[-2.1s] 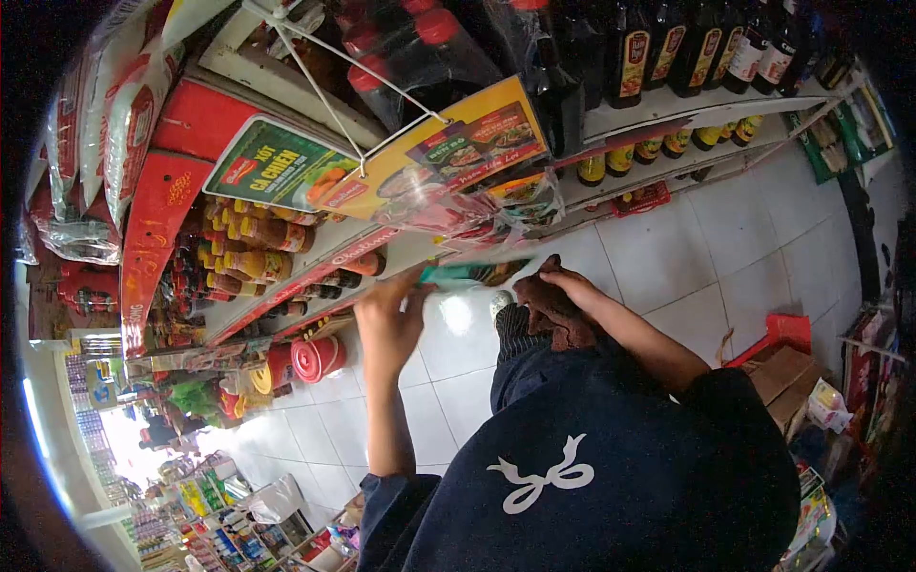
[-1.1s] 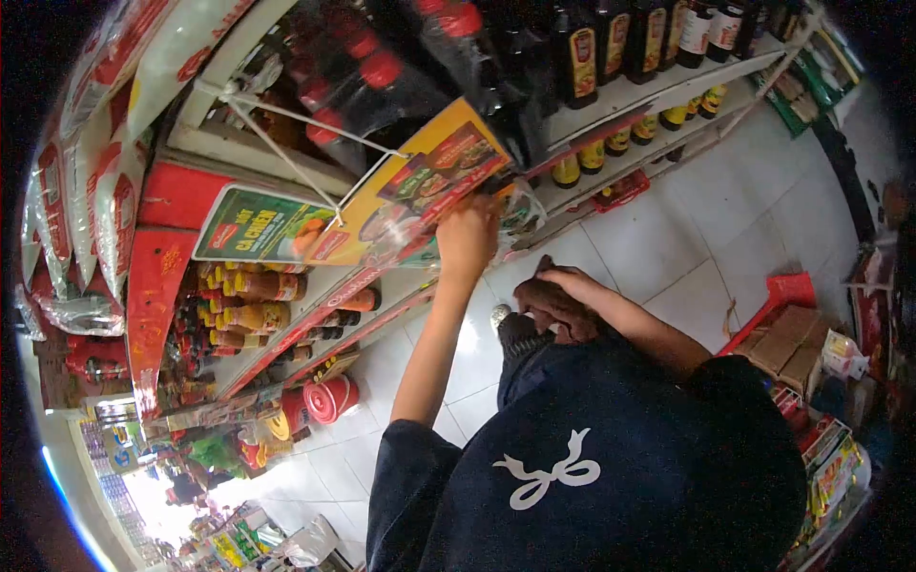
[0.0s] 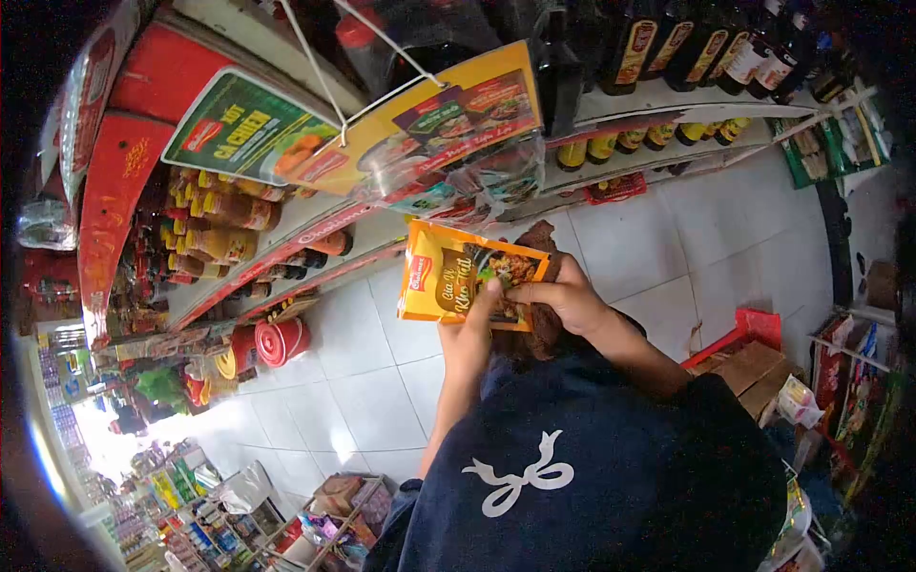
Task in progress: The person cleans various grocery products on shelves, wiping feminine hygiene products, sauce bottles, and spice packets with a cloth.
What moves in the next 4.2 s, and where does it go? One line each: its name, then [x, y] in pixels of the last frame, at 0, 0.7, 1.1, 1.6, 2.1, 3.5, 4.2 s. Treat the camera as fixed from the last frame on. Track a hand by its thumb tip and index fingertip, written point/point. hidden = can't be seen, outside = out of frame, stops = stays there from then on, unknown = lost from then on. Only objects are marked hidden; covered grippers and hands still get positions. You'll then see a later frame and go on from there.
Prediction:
brown cloth: [544, 293] [488, 272] [486, 262] [506, 283] [497, 247] [527, 289] [552, 318]
orange spice packet: [469, 279] [465, 294] [471, 296] [472, 268] [519, 293] [498, 273] [506, 250]
left hand: [494, 284]/[471, 264] [427, 325]/[469, 264] [451, 326]/[481, 257] [440, 338]/[481, 250] [546, 330]/[550, 279] [510, 279]/[498, 244] [481, 229]/[454, 208]
right hand: [511, 294]/[502, 268] [484, 306]/[466, 245] [502, 298]/[476, 250] [507, 305]/[488, 255] [543, 296]/[515, 226] [532, 309]/[508, 275] [529, 298]/[529, 279]

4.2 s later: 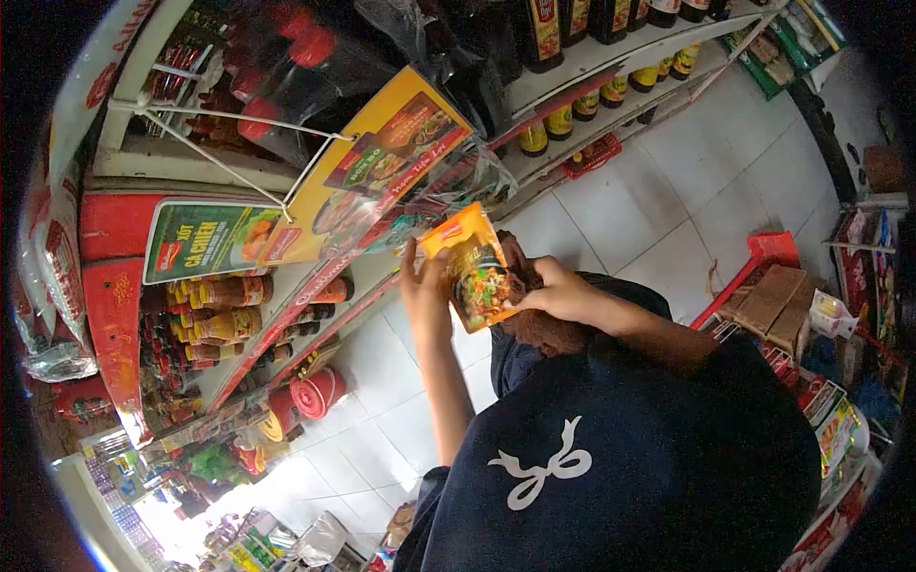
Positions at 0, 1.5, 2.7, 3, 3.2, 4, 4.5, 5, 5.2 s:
brown cloth: [538, 317] [558, 299] [453, 262] [454, 301] [439, 294] [508, 266] [475, 288] [527, 322] [520, 309]
orange spice packet: [474, 266] [453, 181] stops
red marinade packet: hidden [440, 235] hidden hidden hidden [465, 314] [461, 272] [464, 245] [454, 268]
left hand: [444, 253]/[417, 238] [441, 251]/[423, 230] [456, 330]/[438, 313] [449, 338]/[451, 327] [459, 324]/[462, 316] [422, 319]/[451, 302] [470, 302]/[478, 273] [463, 265]/[429, 239] [386, 266]/[398, 245]
right hand: [508, 305]/[507, 286] [529, 289]/[531, 285] [430, 320]/[410, 295] [433, 329]/[426, 299] [440, 326]/[436, 288] [493, 298]/[482, 258] [479, 303]/[467, 267] [488, 287]/[471, 276] [490, 303]/[477, 290]

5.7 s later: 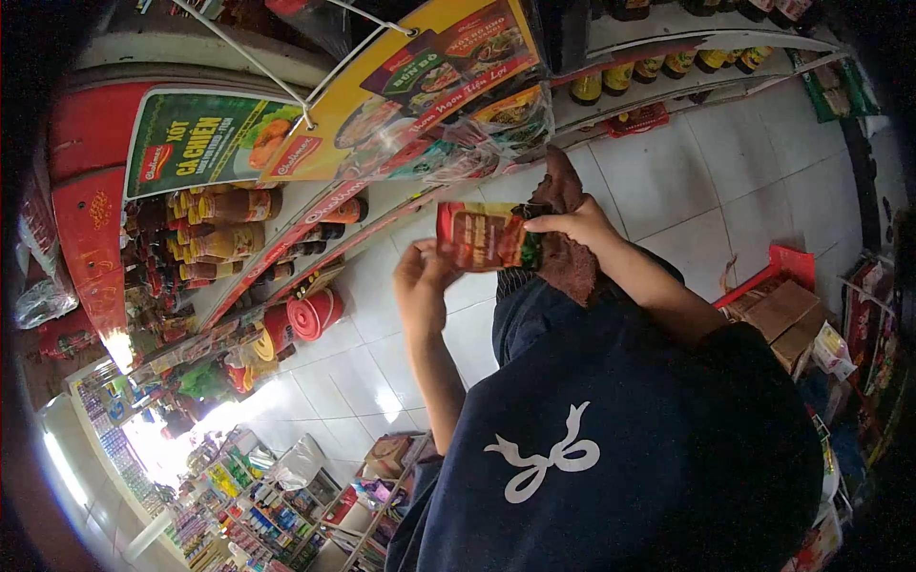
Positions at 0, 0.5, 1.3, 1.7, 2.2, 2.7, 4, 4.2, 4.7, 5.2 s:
brown cloth: [564, 252] [535, 209] [556, 232] [570, 221] [574, 220] [548, 223] [501, 454] [496, 495] [491, 473] [362, 495]
red marinade packet: [488, 237] [500, 282] [449, 179] [459, 179] [460, 181] hidden hidden hidden hidden hidden
green spice packet: hidden hidden hidden hidden hidden hidden [469, 422] [455, 465] [433, 517] [391, 540]
left hand: [441, 249]/[445, 245] [493, 285]/[495, 279] [439, 207]/[442, 187] [447, 197]/[446, 197] [467, 186]/[454, 179] [540, 238]/[537, 208] [462, 434]/[467, 401] [465, 480]/[454, 445] [439, 519]/[434, 507] [458, 555]/[372, 531]
right hand: [529, 227]/[538, 211] [507, 240]/[509, 224] [550, 175]/[549, 198] [571, 170]/[562, 209] [568, 170]/[564, 201] [540, 185]/[538, 200] [435, 398]/[433, 389] [408, 422]/[403, 410] [471, 476]/[466, 469] [362, 502]/[324, 481]

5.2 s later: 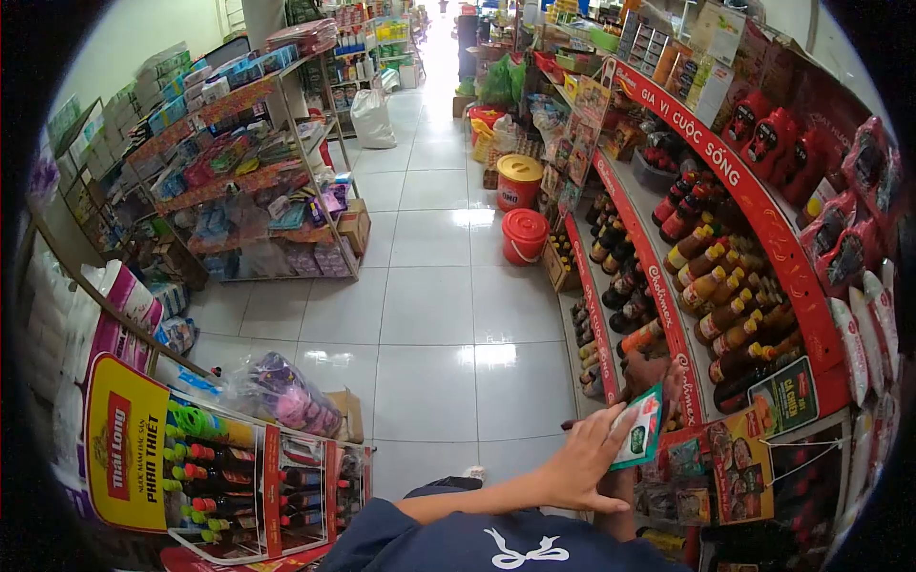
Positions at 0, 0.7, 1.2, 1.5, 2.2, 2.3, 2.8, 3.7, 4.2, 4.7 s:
brown cloth: [630, 393] [588, 397] [544, 430] [580, 400] [527, 489] [524, 484] [609, 402] [516, 443] [514, 450] hidden
green spice packet: [634, 430] [586, 431] [553, 399] [598, 434] [524, 436] [514, 431] [581, 430] [539, 470] [542, 476] [547, 469]
left hand: [628, 495]/[627, 404] [576, 431]/[592, 405] [532, 404]/[572, 403] [580, 443]/[589, 408] [531, 425]/[535, 403] [505, 400]/[516, 400] [565, 452]/[584, 410] [528, 471]/[547, 450] [542, 490]/[576, 477] [561, 493]/[576, 477]
right hand: [638, 399]/[659, 374] [595, 418]/[593, 364] [535, 461]/[553, 418] [597, 452]/[616, 380] [526, 469]/[534, 445] [526, 466]/[533, 444] [576, 454]/[609, 404] [553, 439]/[534, 437] [587, 451]/[554, 437] [571, 480]/[573, 465]

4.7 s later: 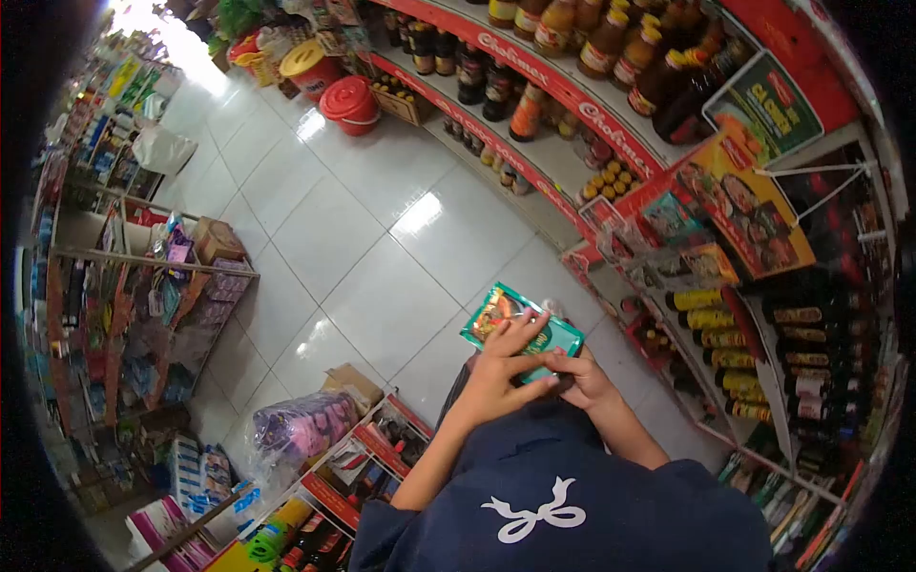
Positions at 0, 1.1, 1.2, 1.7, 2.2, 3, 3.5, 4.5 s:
brown cloth: hidden [600, 397] [613, 380] [628, 354] [643, 326] [488, 350] [466, 342] [506, 388]
green spice packet: [522, 333] [579, 361] [615, 343] [691, 278] [662, 268] stops
red marinade packet: hidden hidden hidden hidden [633, 274] [614, 255] [614, 260] [494, 293]
left hand: [548, 381]/[552, 351] [564, 362]/[558, 344] [560, 354]/[550, 333] [539, 358]/[532, 340] [554, 348]/[545, 314] [477, 350]/[468, 336] [434, 338]/[440, 332] [500, 339]/[498, 326]
right hand: [550, 355]/[541, 329] [607, 367]/[601, 356] [637, 350]/[635, 341] [701, 297]/[705, 296] [653, 293]/[653, 290] [615, 248]/[617, 251] [611, 266]/[620, 267] [502, 384]/[492, 343]

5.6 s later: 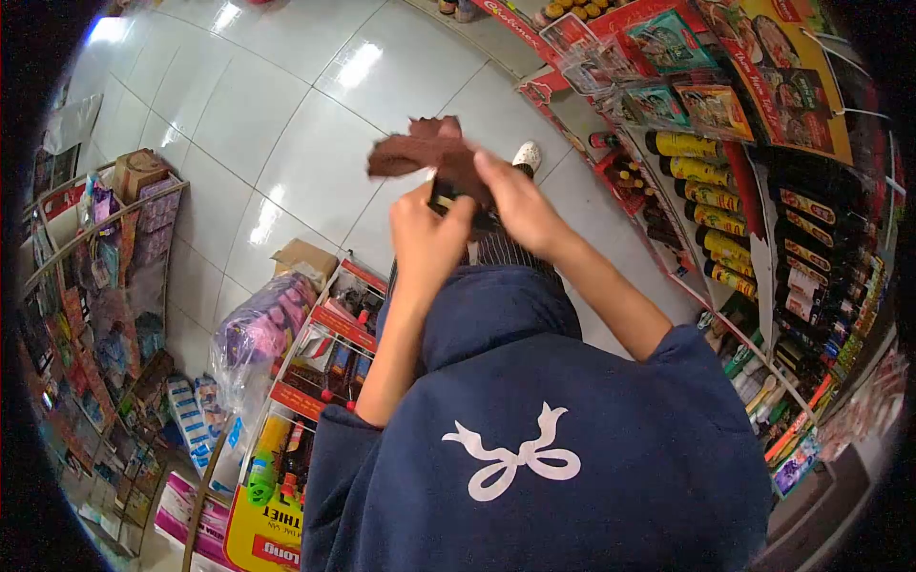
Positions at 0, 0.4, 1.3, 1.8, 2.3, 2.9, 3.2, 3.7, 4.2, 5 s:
brown cloth: [432, 157] [466, 173] [526, 207] [541, 202] [595, 271] [576, 204] [584, 211] [618, 207] [591, 200] [633, 193]
red marinade packet: [452, 189] [478, 197] [542, 220] [549, 217] [571, 215] [599, 207] [584, 238] [582, 219] [605, 235] [629, 295]
left hand: [464, 201]/[459, 190] [488, 207]/[480, 209] [552, 249]/[542, 228] [556, 240]/[551, 233] [575, 244]/[572, 233] [587, 266]/[590, 222] [583, 263]/[584, 233] [585, 259]/[585, 197] [589, 287]/[610, 237] [625, 205]/[613, 186]
right hand: [477, 158]/[449, 137] [494, 132]/[487, 114] [540, 188]/[531, 184] [555, 188]/[541, 187] [580, 276]/[576, 260] [610, 204]/[595, 190] [605, 237]/[591, 222] [619, 209]/[597, 198] [625, 211]/[596, 205] [636, 211]/[638, 187]

